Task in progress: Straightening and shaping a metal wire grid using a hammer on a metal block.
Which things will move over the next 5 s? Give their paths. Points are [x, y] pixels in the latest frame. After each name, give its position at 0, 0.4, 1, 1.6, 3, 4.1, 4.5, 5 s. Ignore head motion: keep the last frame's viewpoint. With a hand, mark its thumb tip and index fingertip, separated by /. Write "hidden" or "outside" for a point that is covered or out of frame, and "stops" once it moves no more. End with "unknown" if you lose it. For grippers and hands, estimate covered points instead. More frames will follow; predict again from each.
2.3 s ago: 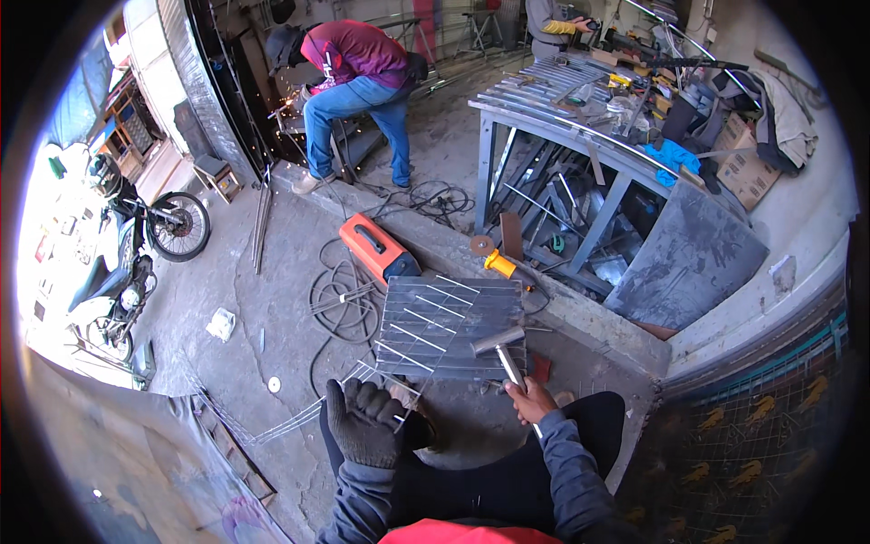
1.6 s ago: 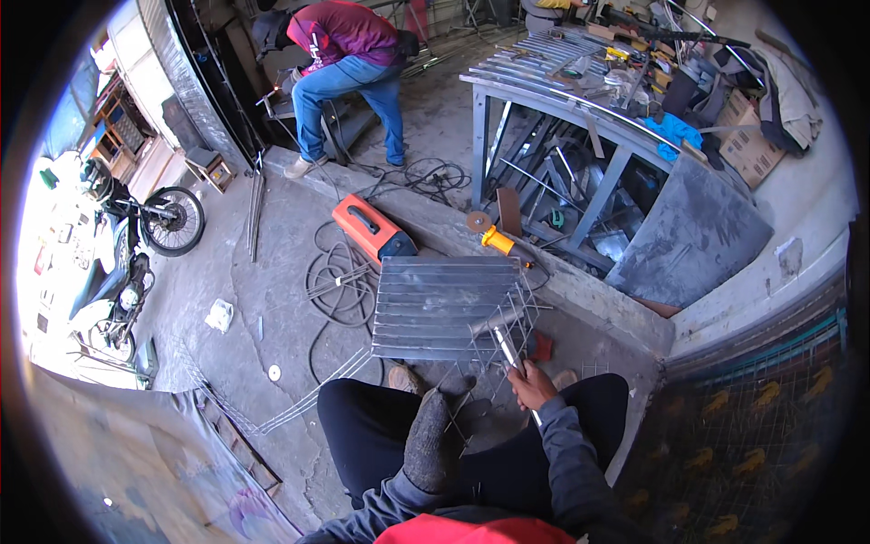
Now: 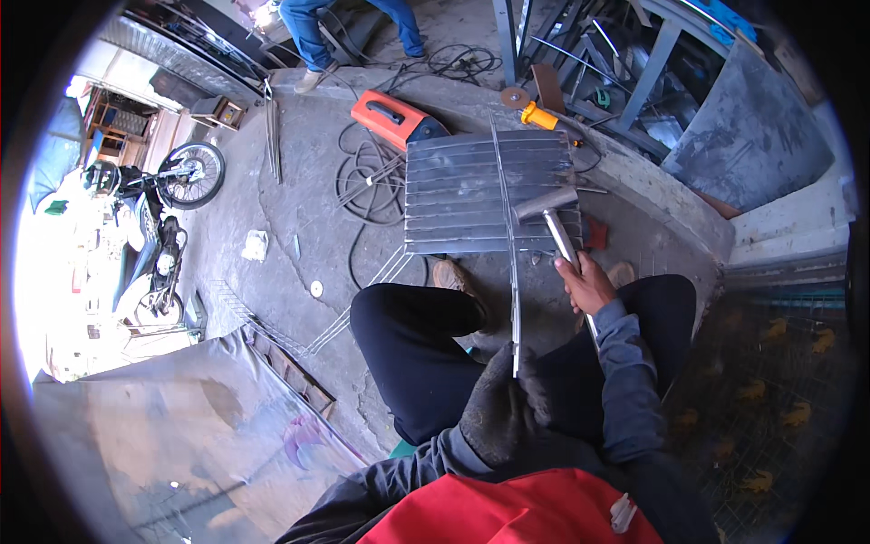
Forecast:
metal wire grid: [510, 238] [502, 227] [482, 229] [498, 241] [491, 254] [469, 265] [409, 163] [436, 195]
left hand: [505, 354]/[526, 353] [528, 335]/[562, 330] [498, 325]/[534, 322] [503, 351]/[526, 350] [503, 368]/[517, 353] [486, 188]/[481, 165] [352, 96]/[344, 103] [402, 241]/[406, 253]

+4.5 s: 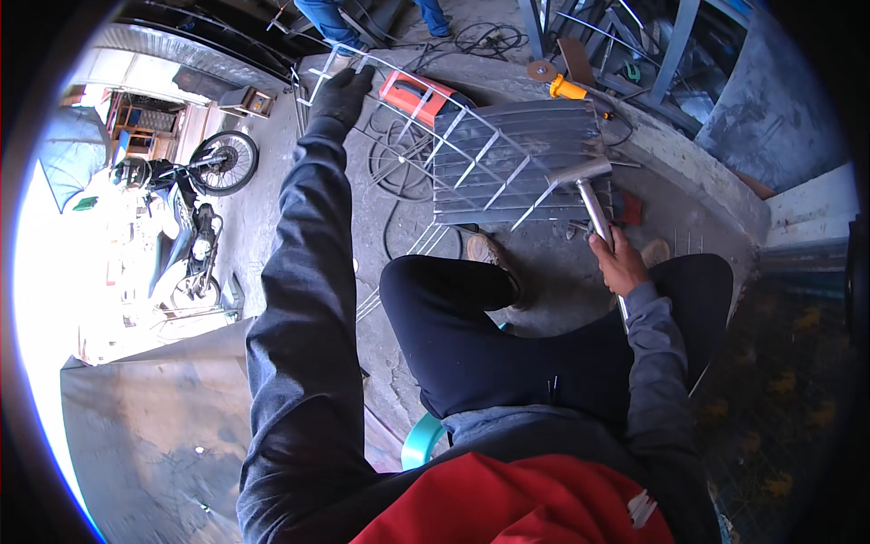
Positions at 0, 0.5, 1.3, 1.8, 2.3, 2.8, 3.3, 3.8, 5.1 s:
metal wire grid: [435, 136] [464, 166] [499, 180] [496, 200] [499, 184] [497, 186] [498, 192] stops
steel hammer: [595, 211] [597, 211] [606, 229] [600, 202] [577, 206] [568, 212] [565, 214] [564, 204] [562, 183]
left hand: [373, 73]/[367, 81] [431, 212]/[435, 224] [449, 227]/[449, 227] [455, 223]/[442, 227] [458, 214]/[449, 224] [450, 218]/[443, 224] [454, 229]/[447, 236] [454, 222]/[447, 227] [419, 234]/[396, 223]
right hand: [592, 237]/[601, 240] [593, 238]/[601, 244] [605, 259]/[608, 272] [598, 240]/[599, 249] [579, 231]/[592, 242] [579, 231]/[587, 236] [574, 237]/[583, 261] [572, 231]/[582, 256] [568, 219]/[580, 233]

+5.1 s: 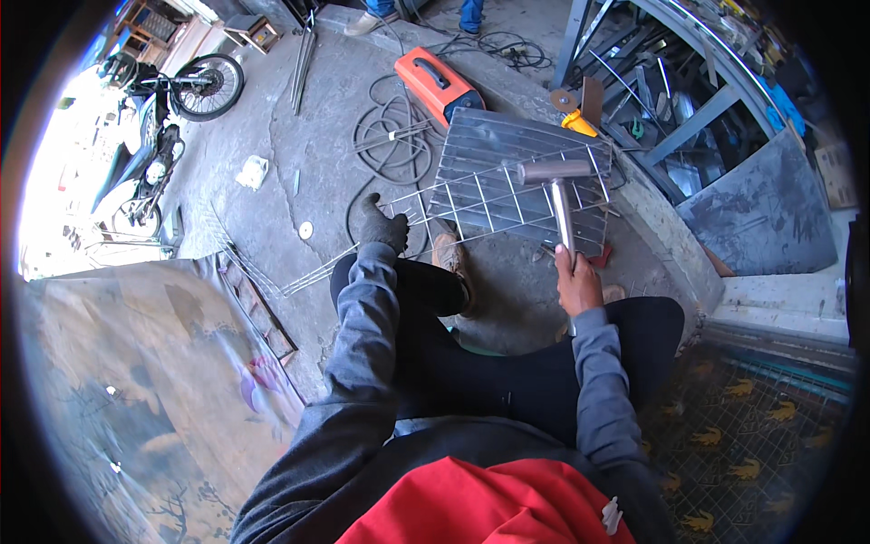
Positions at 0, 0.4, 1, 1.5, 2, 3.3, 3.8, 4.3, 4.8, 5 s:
metal wire grid: [487, 200] [492, 198] [491, 201] [447, 168] [545, 208] [564, 206] [516, 187] [507, 182] [526, 207] [525, 203]
steel hammer: [563, 214] [561, 232] [567, 218] [590, 232] [584, 239] [584, 246] [587, 242] [587, 243] [591, 247] [551, 252]
left hand: [400, 219]/[378, 200] [405, 215]/[376, 193] [404, 215]/[373, 193] [337, 199]/[364, 196] [524, 289]/[558, 290] [536, 349]/[544, 300] [476, 274]/[473, 239] [437, 222]/[461, 227] [450, 216]/[458, 223] [451, 219]/[459, 227]
right hand: [560, 248]/[564, 264] [563, 265]/[562, 284] [568, 257]/[567, 274] [584, 270]/[575, 290] [579, 271]/[576, 286] [575, 276]/[575, 288] [578, 274]/[577, 288] [579, 275]/[576, 289] [586, 290]/[577, 298] [565, 291]/[570, 300]

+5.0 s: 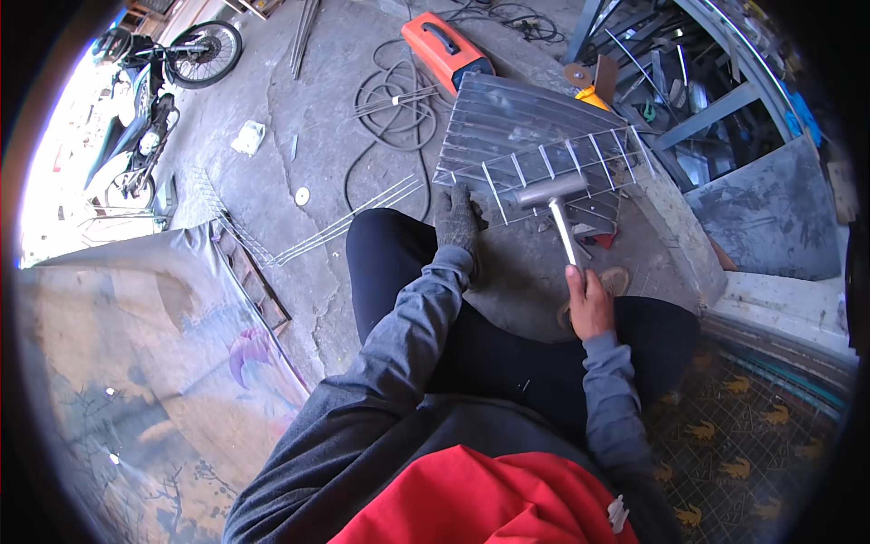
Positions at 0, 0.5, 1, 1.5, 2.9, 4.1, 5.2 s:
metal wire grid: [538, 175] [535, 181] [536, 179] [537, 176] [539, 173] [634, 140] [650, 142]
steel hammer: [564, 228] [580, 229] [578, 232] [563, 230] [565, 228] hidden [603, 246]
left hand: [459, 187]/[466, 196] [457, 194]/[463, 204] [453, 192]/[460, 203] [452, 193]/[460, 205] [454, 193]/[462, 201] [567, 217]/[626, 197] [579, 217]/[640, 192]

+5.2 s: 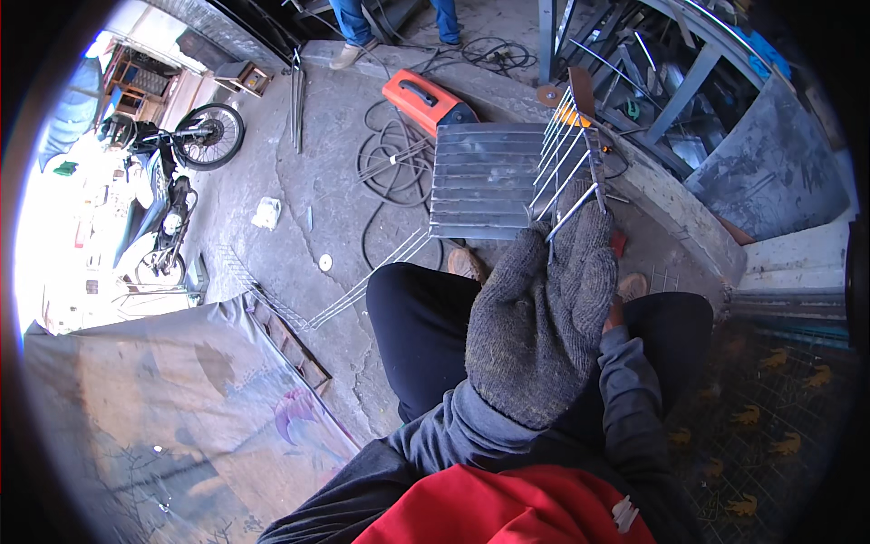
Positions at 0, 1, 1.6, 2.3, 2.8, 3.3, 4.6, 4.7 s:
metal wire grid: [568, 156] [565, 206] [546, 171] [456, 167] [463, 159] [484, 160] [515, 193] [507, 203]
steel hammer: [602, 258] [572, 237] [573, 241] [569, 239] [569, 240] [575, 249] [608, 253] [608, 254]
left hand: [520, 246]/[570, 207] [587, 320]/[584, 298] [553, 277]/[554, 264] [396, 216]/[400, 213] [317, 189]/[332, 178] [382, 115]/[380, 116] [522, 297]/[544, 274] [533, 313]/[546, 298]
right hand: [579, 275]/[585, 291] [584, 273]/[586, 291] [580, 272]/[584, 296] [575, 270]/[579, 295] [573, 272]/[575, 294] [580, 288]/[582, 306] [601, 287]/[600, 306] [601, 288]/[600, 307]

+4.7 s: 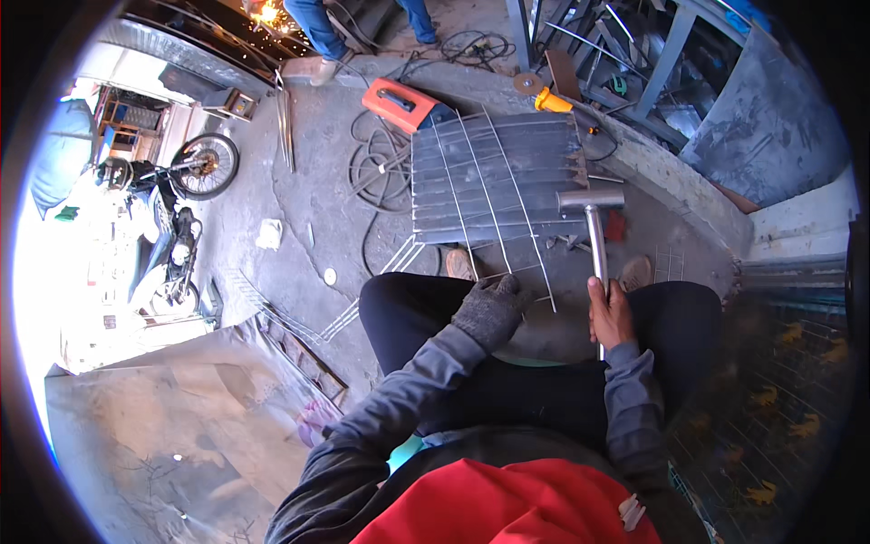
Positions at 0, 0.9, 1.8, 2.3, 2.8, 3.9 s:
metal wire grid: [483, 204] [491, 197] [473, 181] [475, 190] stops
steel hammer: [597, 242] [592, 234] [645, 229] [673, 193] [666, 178] [671, 188]
left hand: [521, 312]/[533, 296] [497, 232]/[494, 215] [497, 198]/[465, 169] [499, 201]/[466, 173] [500, 197]/[467, 170] [481, 193]/[454, 167]
right hand: [592, 279]/[595, 299] [575, 277]/[578, 284] [638, 212]/[635, 217] [692, 235]/[701, 233] [661, 197]/[664, 197] [650, 355]/[648, 360]

